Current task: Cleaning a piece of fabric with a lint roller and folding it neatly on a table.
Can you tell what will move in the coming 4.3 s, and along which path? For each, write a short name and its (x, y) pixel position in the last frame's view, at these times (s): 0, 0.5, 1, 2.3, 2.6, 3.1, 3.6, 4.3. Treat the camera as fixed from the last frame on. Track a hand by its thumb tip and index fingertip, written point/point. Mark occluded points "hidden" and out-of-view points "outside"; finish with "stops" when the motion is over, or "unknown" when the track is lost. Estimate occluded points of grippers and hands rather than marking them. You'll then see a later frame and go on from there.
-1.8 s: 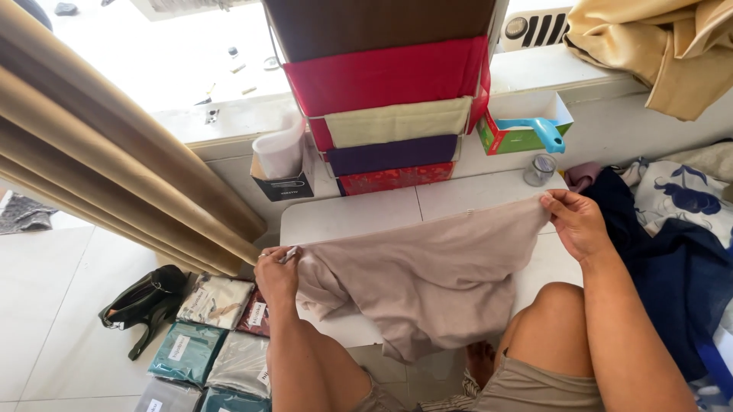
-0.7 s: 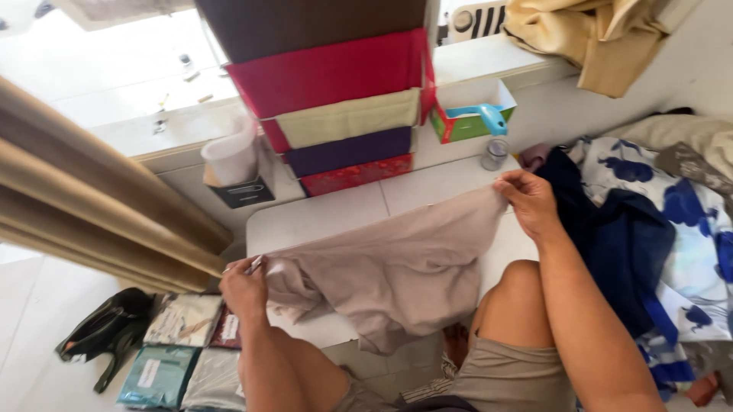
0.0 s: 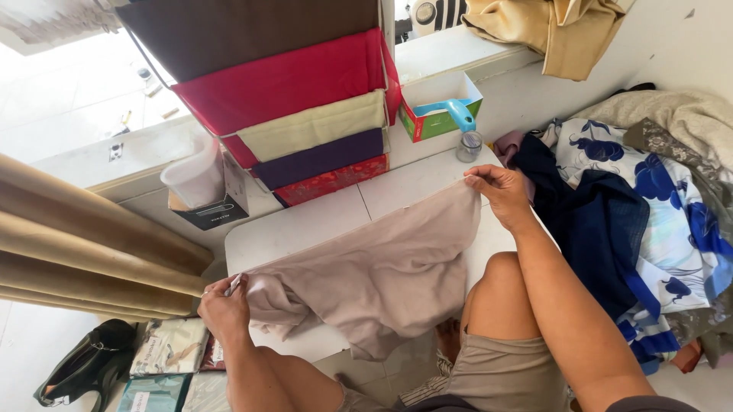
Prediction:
pinkish-beige fabric: (376, 268) (394, 271) (399, 274) (358, 283) (362, 284) (342, 302) (356, 324) (312, 297)
left hand: (245, 277)/(238, 280) (303, 249)/(305, 247) (276, 264)/(278, 266) (330, 304)/(332, 294) (334, 302)/(334, 295) (325, 326)/(324, 317) outside (67, 283)/(77, 275)
right hand: (470, 180)/(468, 175) (505, 166)/(498, 162) (471, 182)/(472, 177) (331, 308)/(324, 303) (337, 334)/(321, 311) (352, 285)/(339, 285) (346, 268)/(336, 255) (449, 271)/(438, 262)

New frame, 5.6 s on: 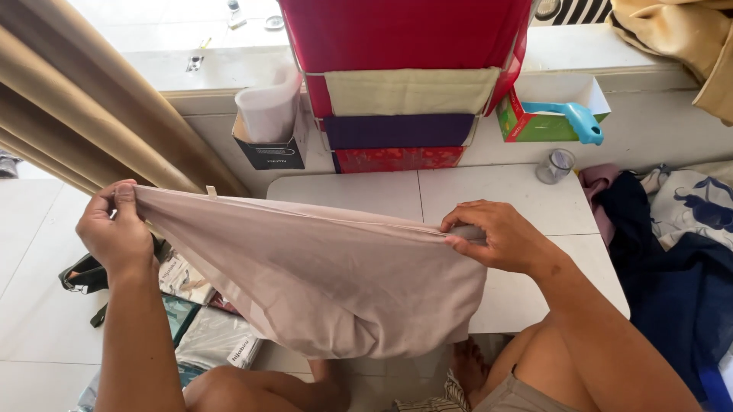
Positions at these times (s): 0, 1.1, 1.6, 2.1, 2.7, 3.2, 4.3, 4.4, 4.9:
pinkish-beige fabric: (326, 275) (338, 280) (366, 267) (403, 278) (445, 296) (437, 309) (402, 247) (394, 239) (390, 245)
left hand: (125, 187)/(137, 186) (131, 158)/(144, 160) (139, 169)/(150, 173) (178, 231)/(184, 224) (227, 301)/(233, 298) (247, 232)/(251, 231) (325, 208)/(319, 189) (342, 239)/(333, 214) (342, 265)/(337, 230)
right hand: (449, 246)/(447, 232) (550, 317)/(551, 308) (582, 230)/(600, 214) (717, 256)/(717, 229) outside/(726, 235) (664, 224)/(664, 211) (483, 188)/(495, 161) (472, 210)/(489, 180) (510, 281)/(518, 262)

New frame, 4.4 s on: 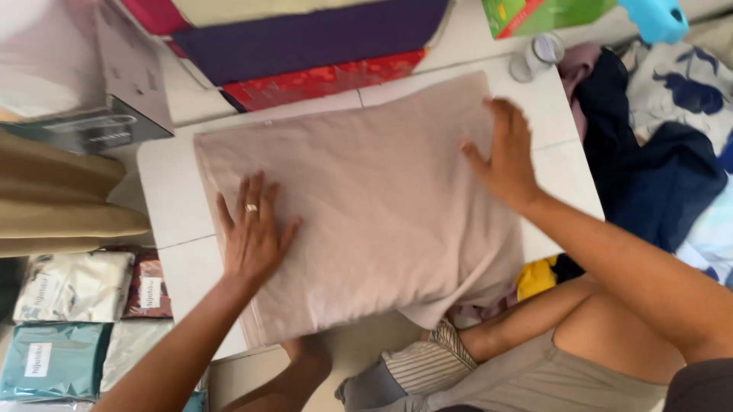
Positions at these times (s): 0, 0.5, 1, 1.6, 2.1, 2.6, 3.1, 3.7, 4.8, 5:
pinkish-beige fabric: (364, 204) (360, 211) (361, 206) (366, 198) (370, 203) (374, 198) (376, 198) (362, 197) (378, 200) (379, 204)
left hand: (293, 221)/(271, 187) (302, 253)/(283, 206) (312, 274)/(308, 221) (350, 252)/(360, 211) (493, 238)/(496, 202) (484, 234)/(489, 199) (516, 217)/(522, 186) (514, 204)/(515, 171) (231, 153)/(226, 118) (236, 148)/(228, 113)
right hand: (462, 148)/(484, 103) (514, 230)/(523, 206) (501, 285)/(497, 281) (493, 283)/(498, 273) (522, 307)/(527, 281) (557, 308)/(552, 282) (544, 302)/(541, 290) (565, 309)/(559, 286) (464, 93)/(499, 75) (460, 96)/(487, 72)

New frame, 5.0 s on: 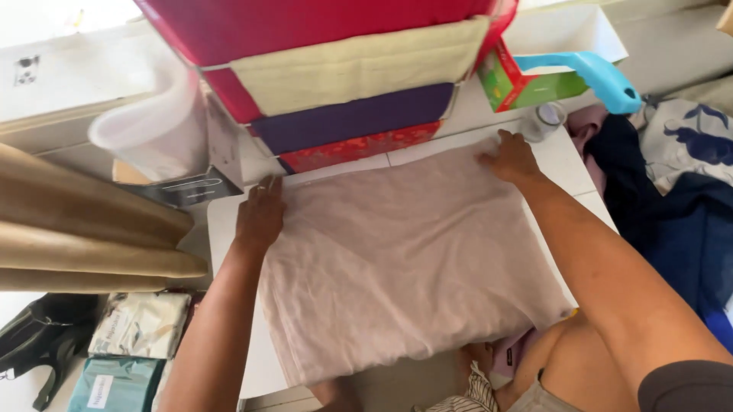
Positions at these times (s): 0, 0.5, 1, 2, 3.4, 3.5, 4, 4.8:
pinkish-beige fabric: (407, 254) (409, 283) (432, 378) outside (398, 267) (392, 263) (390, 258) (399, 255)
left hand: (281, 205)/(276, 177) (273, 255)/(274, 248) (218, 410)/(217, 396) outside (329, 285)/(312, 244) (327, 281)/(308, 239) (324, 293)/(307, 246) (323, 364)/(309, 298)
right hand: (479, 156)/(503, 134) (540, 190)/(538, 180) outside outside (458, 241)/(468, 195) (454, 239)/(460, 189) (463, 240)/(466, 191) (512, 318)/(498, 256)

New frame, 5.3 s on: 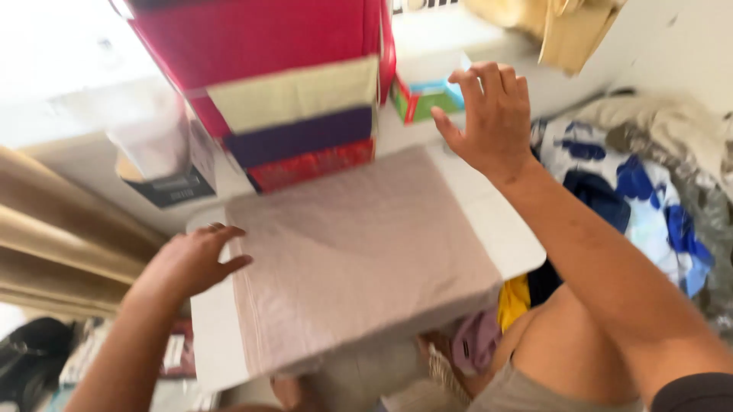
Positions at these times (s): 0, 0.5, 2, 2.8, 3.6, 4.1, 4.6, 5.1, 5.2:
blue lint roller: (438, 90) (455, 57) (452, 220) (466, 236) (324, 287) (333, 269) (408, 235) (249, 299) (260, 293)
left hand: (249, 261)/(241, 235) (292, 274)/(288, 256) (277, 290)/(274, 262) (275, 286)/(271, 259) (257, 288)/(262, 256) (269, 306)/(253, 259) (247, 306)/(247, 256) (234, 293)/(249, 260) (242, 298)/(250, 265)
right hand: (435, 112)/(452, 83) (478, 93)/(477, 54) (464, 233)/(465, 221) (484, 250)/(477, 232) (353, 284)/(339, 279) (365, 265)/(346, 260) (434, 229)/(421, 223) (277, 292)/(256, 287) (287, 287)/(268, 281)

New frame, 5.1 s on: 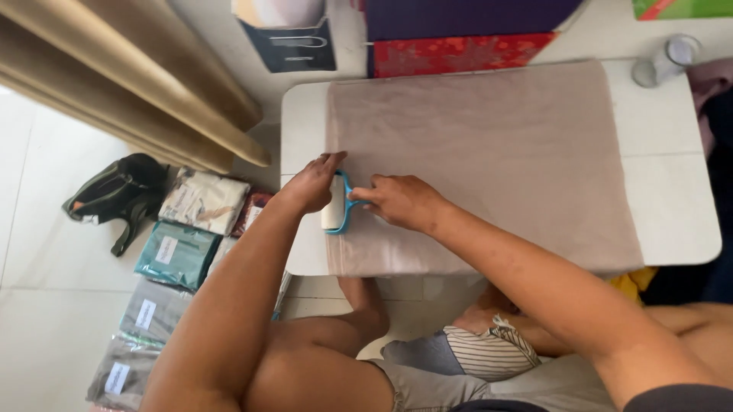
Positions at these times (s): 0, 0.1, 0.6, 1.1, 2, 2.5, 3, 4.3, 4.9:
blue lint roller: (339, 203) (352, 199) (585, 162) (490, 147) (504, 133) (526, 116) (337, 100) (602, 139) (577, 79)
left hand: (321, 190)/(341, 157) (328, 197)/(341, 163) (341, 214)/(336, 160) (343, 194)/(330, 149) (338, 212)/(332, 164) (337, 189)/(330, 163) (345, 200)/(339, 159) (345, 193)/(336, 159) (337, 211)/(341, 157)
right hand: (372, 205)/(351, 193) (385, 203)/(365, 190) (628, 166)/(610, 156) (526, 146)/(510, 138) (542, 132)/(530, 126) (562, 116)/(551, 111) (366, 98)/(351, 92) (623, 154)/(622, 138) (592, 100)/(592, 84)

